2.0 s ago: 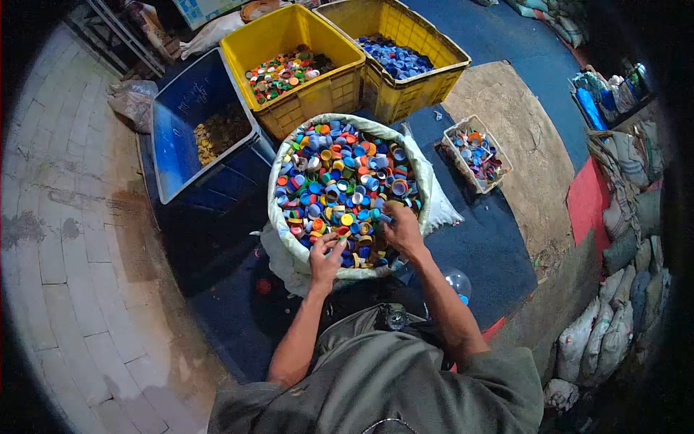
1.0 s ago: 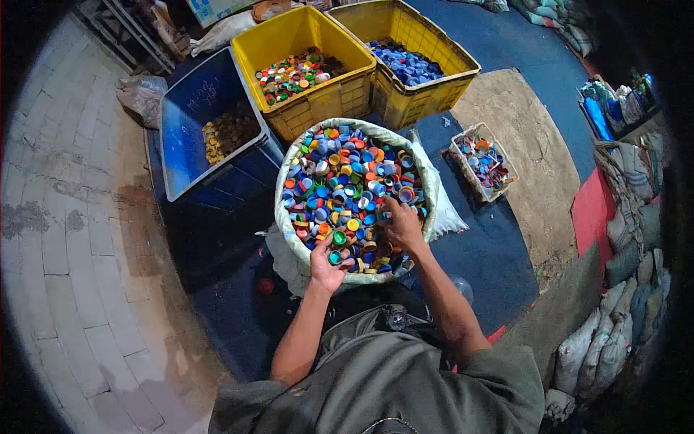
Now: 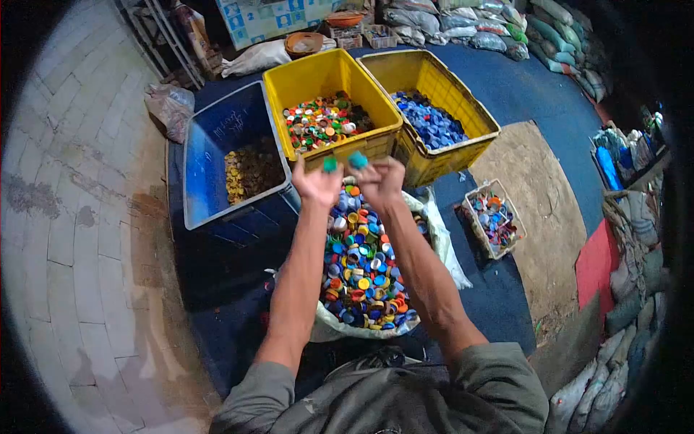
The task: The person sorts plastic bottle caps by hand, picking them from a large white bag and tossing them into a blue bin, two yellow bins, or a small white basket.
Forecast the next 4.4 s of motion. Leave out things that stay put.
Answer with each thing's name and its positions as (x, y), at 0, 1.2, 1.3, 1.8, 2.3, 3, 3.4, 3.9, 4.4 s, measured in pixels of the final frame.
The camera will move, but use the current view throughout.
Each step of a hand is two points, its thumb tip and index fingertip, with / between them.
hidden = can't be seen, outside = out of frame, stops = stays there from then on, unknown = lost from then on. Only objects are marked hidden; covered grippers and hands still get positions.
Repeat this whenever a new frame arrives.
yellow bottle cap: hidden (363, 285) (363, 285) (363, 285) (346, 275) hidden hidden hidden hidden
orange bottle caps: hidden hidden hidden hidden hidden (354, 304) (362, 306) (364, 310) (367, 313)
left hand: (298, 155)/(326, 149) (357, 291)/(351, 270) (359, 292)/(356, 268) (364, 291)/(364, 269) (358, 282)/(350, 268) (351, 289)/(361, 288) (353, 293)/(369, 292) (357, 301)/(372, 298) (360, 304)/(373, 301)
right hand: (380, 161)/(375, 165) (423, 313)/(422, 298) (421, 318)/(421, 304) (420, 334)/(422, 322) (418, 321)/(419, 308) (388, 307)/(395, 293) (375, 317)/(383, 307) (363, 319)/(377, 306) (367, 320)/(379, 305)

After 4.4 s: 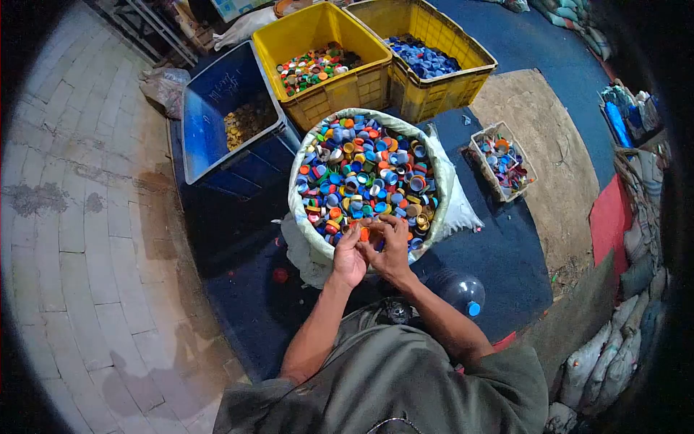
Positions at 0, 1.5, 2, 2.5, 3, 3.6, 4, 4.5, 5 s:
orange bottle caps: (363, 233) (383, 241) (434, 255) (434, 267) (426, 255) (418, 241) (412, 232) (427, 256) (415, 246)
red and orange bottle caps: hidden hidden hidden hidden (375, 233) (337, 249) (340, 227) (354, 226) (340, 240)
left hand: (356, 224)/(369, 221) (325, 191)/(335, 187) (400, 233)/(390, 210) (403, 235)/(398, 213) (386, 229)/(380, 219) (335, 235)/(337, 233) (355, 237)/(341, 219) (359, 233)/(349, 212) (341, 222)/(341, 222)
right hand: (365, 242)/(376, 223) (390, 225)/(383, 225) (445, 241)/(436, 242) (442, 253)/(434, 251) (416, 246)/(422, 242) (402, 231)/(416, 224) (412, 230)/(414, 225) (430, 244)/(425, 241) (421, 237)/(412, 228)

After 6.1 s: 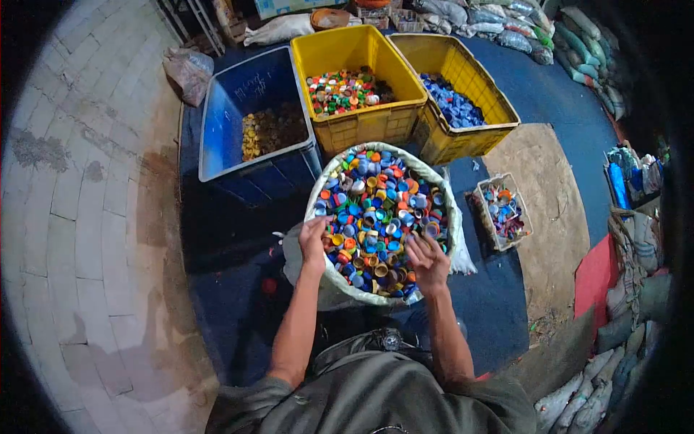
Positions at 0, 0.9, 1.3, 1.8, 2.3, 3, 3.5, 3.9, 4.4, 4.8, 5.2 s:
orange bottle caps: hidden (351, 244) (352, 243) (345, 274) (336, 285) (391, 267) (395, 268) (428, 268) (429, 287) (430, 295) hidden
red and orange bottle caps: hidden hidden hidden hidden hidden hidden hidden hidden (344, 258) (344, 258) (341, 279)
left hand: (323, 222)/(323, 220) (357, 249)/(340, 236) (359, 244)/(343, 231) (345, 260)/(347, 255) (333, 272)/(343, 270) (390, 263)/(394, 259) (384, 260)/(387, 261) (332, 242)/(337, 242) (350, 262)/(335, 246) (350, 262)/(335, 245) (336, 267)/(345, 260)
right hand: (428, 249)/(424, 233) (432, 293)/(431, 278) (424, 286)/(429, 275) (414, 269)/(423, 256) (407, 264)/(418, 246) (392, 277)/(407, 261) (400, 267)/(406, 254) (430, 270)/(428, 261) (436, 278)/(430, 280) (431, 281)/(429, 281) (418, 282)/(427, 265)

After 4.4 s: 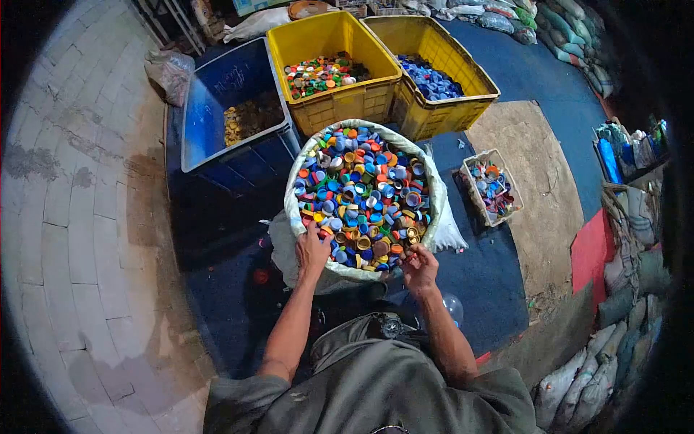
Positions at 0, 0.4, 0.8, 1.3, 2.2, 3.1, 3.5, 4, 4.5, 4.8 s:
red and orange bottle caps: (324, 233) (324, 231) (321, 252) (338, 265) (358, 248) hidden hidden hidden hidden hidden
left hand: (331, 237)/(315, 221) (330, 235)/(314, 220) (314, 240)/(323, 232) (329, 253)/(341, 249) (349, 239)/(363, 235) (284, 175)/(284, 178) (315, 243)/(316, 251) (311, 249)/(321, 242) (292, 248)/(298, 254) (294, 246)/(299, 252)
right hand: (420, 247)/(414, 249) (414, 250)/(413, 250) (402, 253)/(410, 234) (399, 254)/(418, 240) (414, 239)/(396, 237) (453, 169)/(458, 166) (432, 220)/(437, 229) (432, 226)/(424, 222) (434, 166)/(439, 165) (426, 155)/(430, 163)

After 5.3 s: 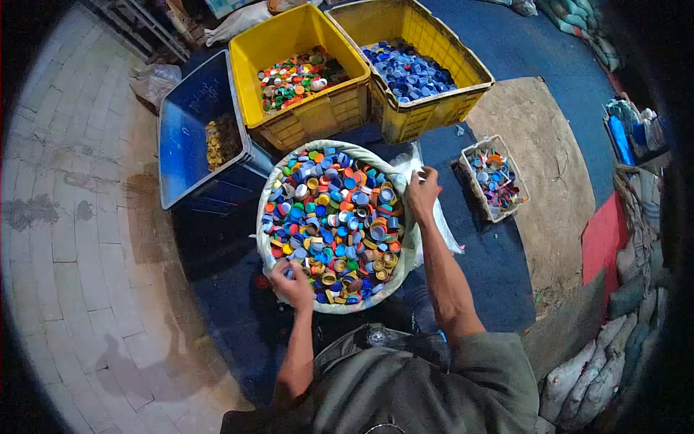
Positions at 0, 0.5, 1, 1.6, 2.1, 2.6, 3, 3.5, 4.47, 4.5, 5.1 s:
blue bottle caps: hidden hidden (347, 255) (323, 252) (335, 239) (347, 225) (335, 261) (324, 273) hidden hidden hidden
blue bottle caps: hidden hidden hidden (393, 199) (399, 195) (415, 242) (398, 208) (385, 199) hidden hidden hidden
left hand: (295, 262)/(284, 263) (389, 237)/(365, 225) (346, 252)/(346, 246) (328, 242)/(330, 251) (349, 233)/(342, 237) (352, 225)/(341, 223) (338, 247)/(339, 245) (315, 261)/(327, 261) (351, 85)/(363, 93) (349, 96)/(359, 100) (385, 240)/(376, 228)
right hand: (414, 172)/(422, 169) (428, 228)/(437, 220) (401, 210)/(410, 198) (387, 201)/(394, 185) (391, 197)/(401, 184) (428, 227)/(420, 224) (390, 212)/(399, 199) (384, 196)/(392, 189) (474, 117)/(465, 113) (473, 128)/(465, 121) (419, 242)/(429, 230)

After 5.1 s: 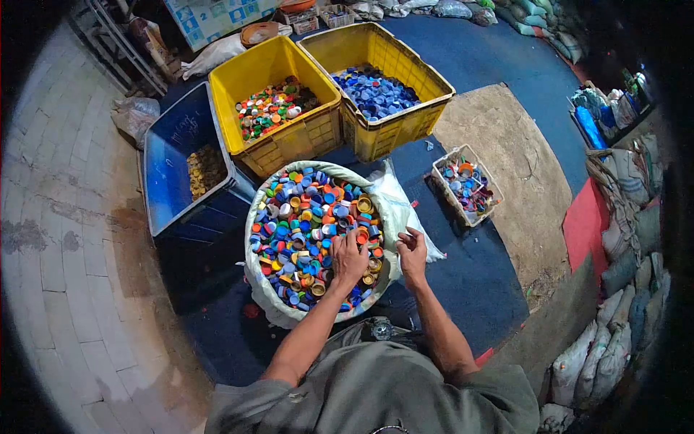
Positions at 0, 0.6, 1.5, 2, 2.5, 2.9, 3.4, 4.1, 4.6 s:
orange bottle cap: (361, 235) (356, 241) (348, 270) (342, 271) (361, 264) (397, 279) (394, 286) hidden hidden
red-orange bottle cap: hidden hidden hidden hidden hidden hidden hidden (304, 282) (310, 297)
left hand: (367, 244)/(358, 233) (363, 241)/(355, 235) (342, 267)/(348, 266) (336, 266)/(338, 266) (328, 256)/(306, 240) (348, 283)/(346, 267) (353, 282)/(351, 268) (303, 277)/(304, 275) (303, 281)/(308, 283)
right hand: (399, 243)/(407, 231) (388, 262)/(394, 248) (361, 273)/(366, 256) (340, 279)/(351, 253) (371, 255)/(357, 258) (407, 265)/(397, 269) (397, 271)/(392, 271) (349, 277)/(353, 267) (345, 275)/(351, 259)

